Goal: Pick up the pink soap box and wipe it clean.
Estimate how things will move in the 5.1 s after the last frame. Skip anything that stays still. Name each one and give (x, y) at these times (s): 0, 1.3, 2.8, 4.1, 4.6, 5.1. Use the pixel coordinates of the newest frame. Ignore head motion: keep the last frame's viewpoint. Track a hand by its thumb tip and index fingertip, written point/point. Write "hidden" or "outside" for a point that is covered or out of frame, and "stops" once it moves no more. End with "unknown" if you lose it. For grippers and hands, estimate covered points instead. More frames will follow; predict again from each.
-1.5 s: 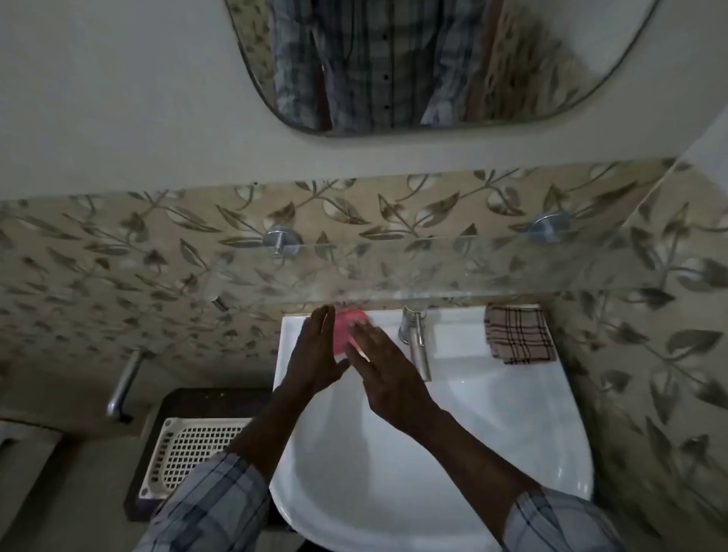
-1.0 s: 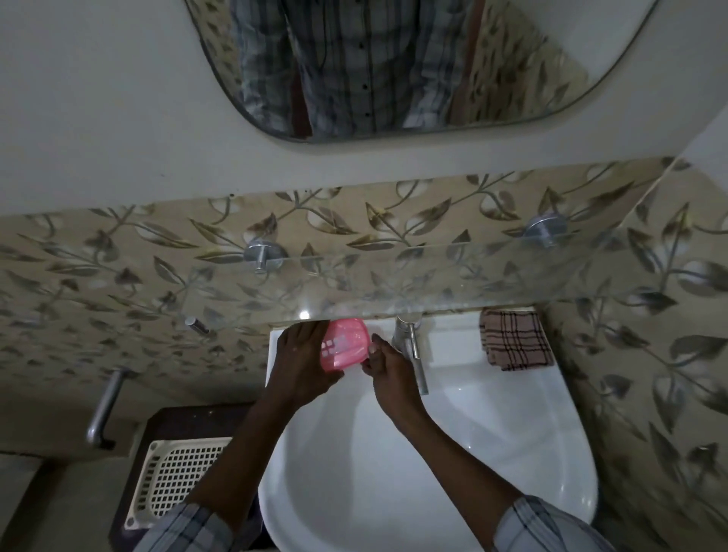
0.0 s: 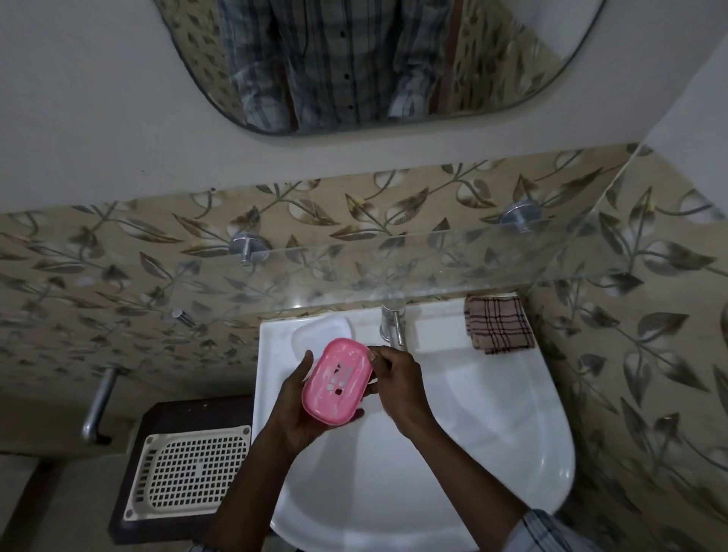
pink soap box: (337, 381) (333, 386) (363, 381) (346, 368) (343, 373) (343, 374)
pink checked cloth: (498, 323) (441, 395) (384, 377) (359, 394) (409, 370) (413, 388)
left hand: (313, 356)/(352, 373) (324, 359)/(359, 379) (351, 344)/(385, 364) (324, 346)/(358, 349) (321, 345)/(359, 351) (322, 350)/(353, 354)
right hand: (376, 353)/(363, 355) (425, 386)/(431, 367) (376, 393)/(360, 359) (359, 402)/(343, 362) (396, 353)/(391, 333) (385, 375)/(398, 354)

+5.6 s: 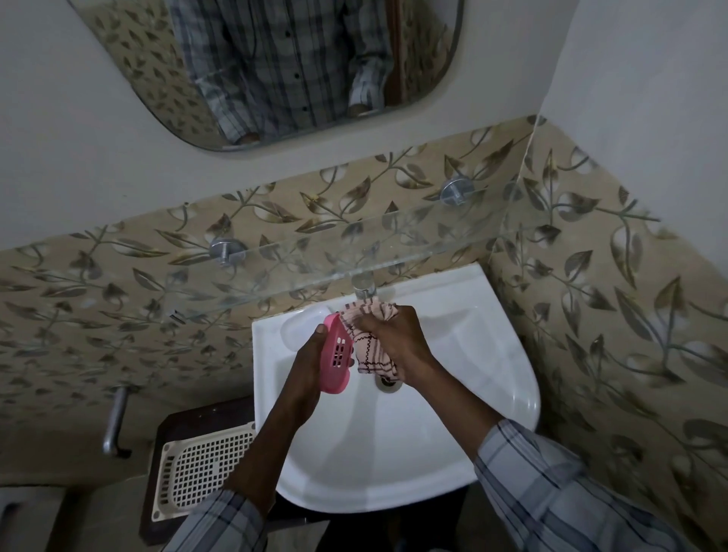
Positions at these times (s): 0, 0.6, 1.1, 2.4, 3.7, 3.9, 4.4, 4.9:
pink checked cloth: (371, 338) (377, 347) (365, 326) (352, 309) (359, 322) stops
left hand: (328, 325)/(347, 327) (318, 324)/(341, 323) (320, 325)/(339, 325) (305, 320)/(339, 320) (313, 324)/(341, 328) (319, 325)/(344, 331) (322, 321)/(347, 331) (330, 323)/(350, 334)
right hand: (349, 320)/(355, 319) (349, 324)/(368, 321) (348, 312)/(370, 311) (350, 325)/(346, 304) (341, 318)/(348, 313) stops

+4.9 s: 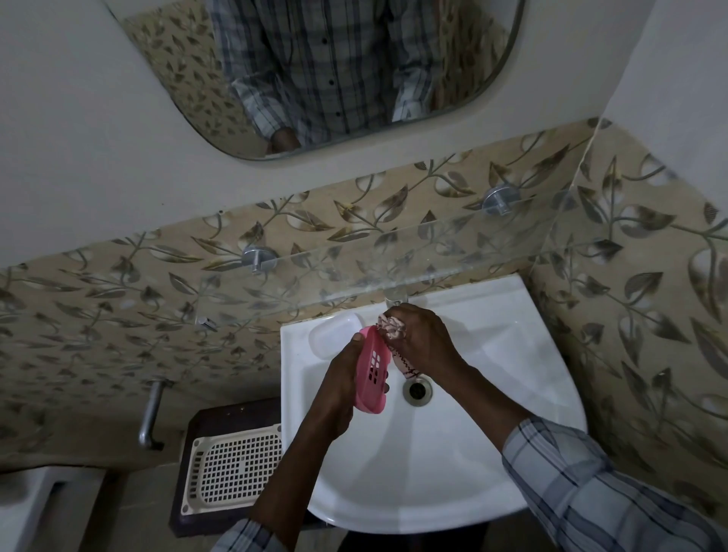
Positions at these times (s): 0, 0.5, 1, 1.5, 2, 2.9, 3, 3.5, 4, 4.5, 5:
pink soap box: (372, 369) (369, 363) (367, 358) (345, 360) (351, 359) (338, 349) (337, 344) (355, 367) (333, 352) (344, 368) (336, 364)
pink checked cloth: (395, 339) (392, 330) (389, 354) (412, 364) (357, 355) (363, 384) (340, 375) (357, 329) (371, 387) (372, 347) (357, 357)
left hand: (360, 337)/(380, 348) (363, 328)/(380, 339) (364, 327)/(375, 320) (313, 342)/(353, 343) (325, 335)/(355, 341) (314, 331)/(346, 337) (319, 333)/(354, 342) (330, 344)/(360, 340) (311, 339)/(334, 333) (323, 342)/(368, 340) (327, 340)/(370, 345)
right hand: (381, 333)/(385, 326) (377, 324)/(387, 312) (373, 330)/(384, 330) (399, 358)/(416, 344) (353, 376)/(342, 361) (375, 390)/(351, 366) (349, 381)/(337, 356) (351, 335)/(352, 328) (361, 368)/(365, 370) (379, 342)/(378, 322) (355, 417)/(342, 362)

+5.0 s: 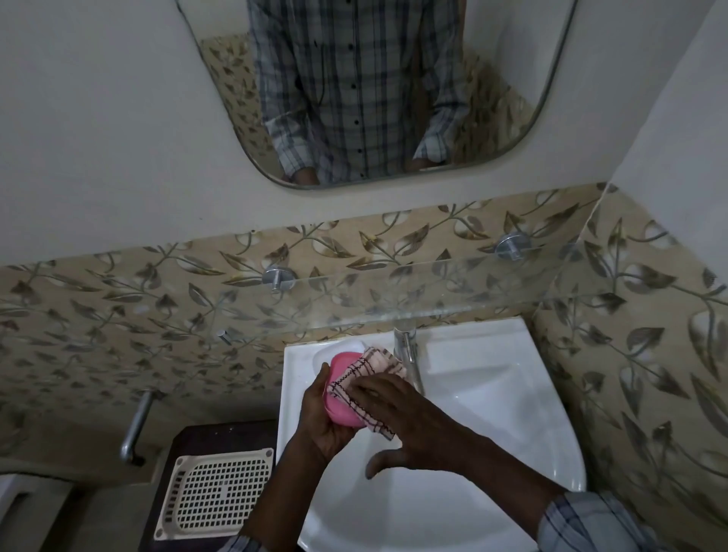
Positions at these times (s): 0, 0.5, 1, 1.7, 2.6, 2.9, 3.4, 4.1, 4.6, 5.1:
pink soap box: (345, 389) (343, 373) (359, 381) (340, 360) (349, 402) (351, 385) (351, 394) (342, 371) (337, 382) (345, 384)
pink checked cloth: (369, 384) (367, 383) (368, 359) (353, 400) (368, 411) (367, 416) (382, 379) (356, 420) (359, 414) (363, 382)
left hand: (338, 364)/(379, 372) (344, 347)/(378, 360) (345, 361)/(374, 357) (336, 355)/(367, 370) (355, 373)/(383, 389) (341, 359)/(372, 375) (343, 361)/(369, 379) (333, 363)/(354, 368) (320, 361)/(345, 366) (331, 363)/(347, 355)
right hand: (362, 445)/(353, 387) (402, 396)/(364, 392) (362, 347)/(357, 346) (353, 382)/(346, 378) (383, 415)/(359, 408) (377, 416)/(358, 403) (406, 392)/(374, 388) (357, 411)/(345, 394) (370, 417)/(345, 405) (361, 390)/(356, 370)

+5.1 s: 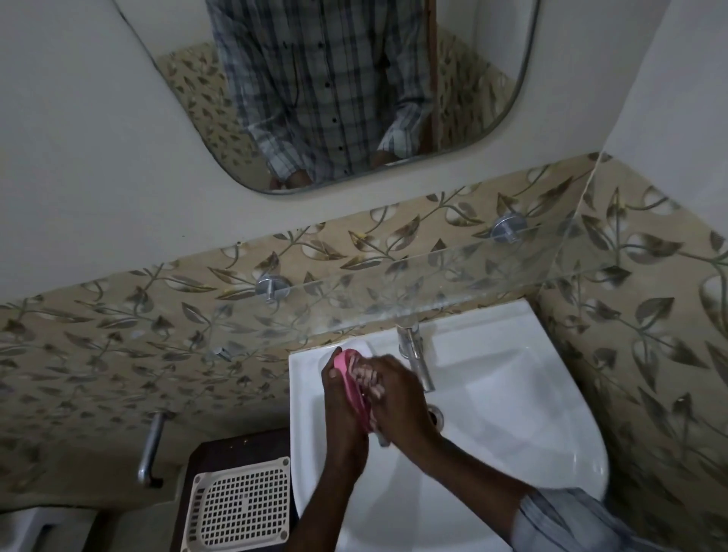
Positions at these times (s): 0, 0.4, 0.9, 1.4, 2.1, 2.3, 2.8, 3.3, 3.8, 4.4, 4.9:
pink soap box: (351, 388) (324, 390) (333, 386) (344, 404) (363, 413) (378, 410) (335, 394) (334, 377) (338, 381) (337, 376) (344, 391)
pink checked cloth: (369, 385) (440, 382) (417, 424) (415, 413) (417, 393) (424, 397) (418, 385) (349, 421) (385, 464) (367, 442) (396, 445)
left hand: (334, 369)/(351, 358) (297, 370)/(346, 363) (306, 367)/(356, 356) (310, 378)/(368, 375) (339, 392)/(386, 383) (350, 387)/(396, 379) (301, 374)/(356, 367) (316, 362)/(353, 351) (320, 365)/(361, 362) (327, 353)/(359, 360) (333, 359)/(374, 373)
right hand: (368, 394)/(360, 374) (443, 366)/(439, 358) (397, 421)/(395, 398) (394, 373)/(398, 359) (424, 353)/(411, 346) (421, 355)/(408, 355) (421, 346)/(408, 347) (339, 423)/(332, 412) (339, 431)/(334, 425) (341, 420)/(343, 420) (374, 423)/(362, 427)

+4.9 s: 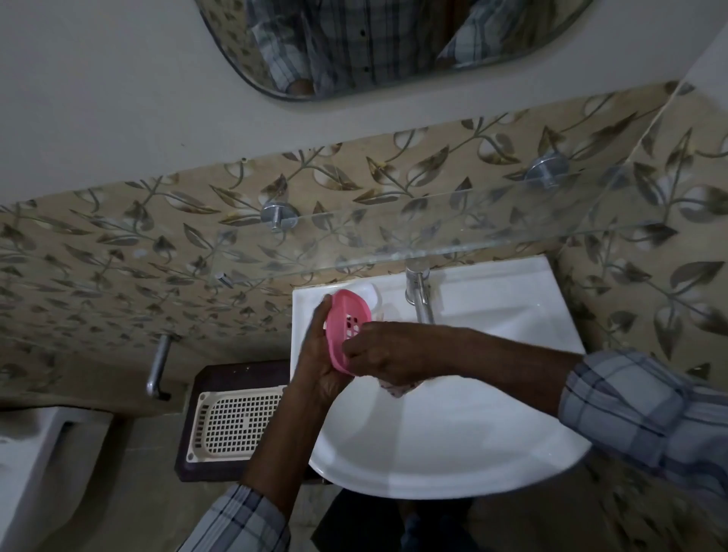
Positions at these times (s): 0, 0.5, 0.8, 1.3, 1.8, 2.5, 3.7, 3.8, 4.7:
pink soap box: (347, 329) (321, 307) (342, 304) (336, 311) (336, 316) (318, 315) (330, 315) (335, 317) (331, 328)
pink checked cloth: (396, 385) (392, 326) (365, 399) (360, 399) (392, 408) (349, 387) (364, 345) (373, 353) (374, 379)
left hand: (339, 295)/(379, 315) (300, 290)/(351, 279) (323, 284)/(371, 292) (320, 300)/(353, 297) (322, 303)/(348, 299) (297, 292)/(330, 296) (321, 299)/(337, 296) (323, 303)/(340, 298) (320, 312)/(334, 301)
right hand: (376, 362)/(363, 364) (386, 326)/(381, 324) (342, 358)/(336, 353) (351, 357)/(344, 357) (353, 356)/(347, 357) (352, 356)/(338, 339) (348, 347)/(357, 322) (351, 348)/(366, 320) (365, 336)/(377, 332)

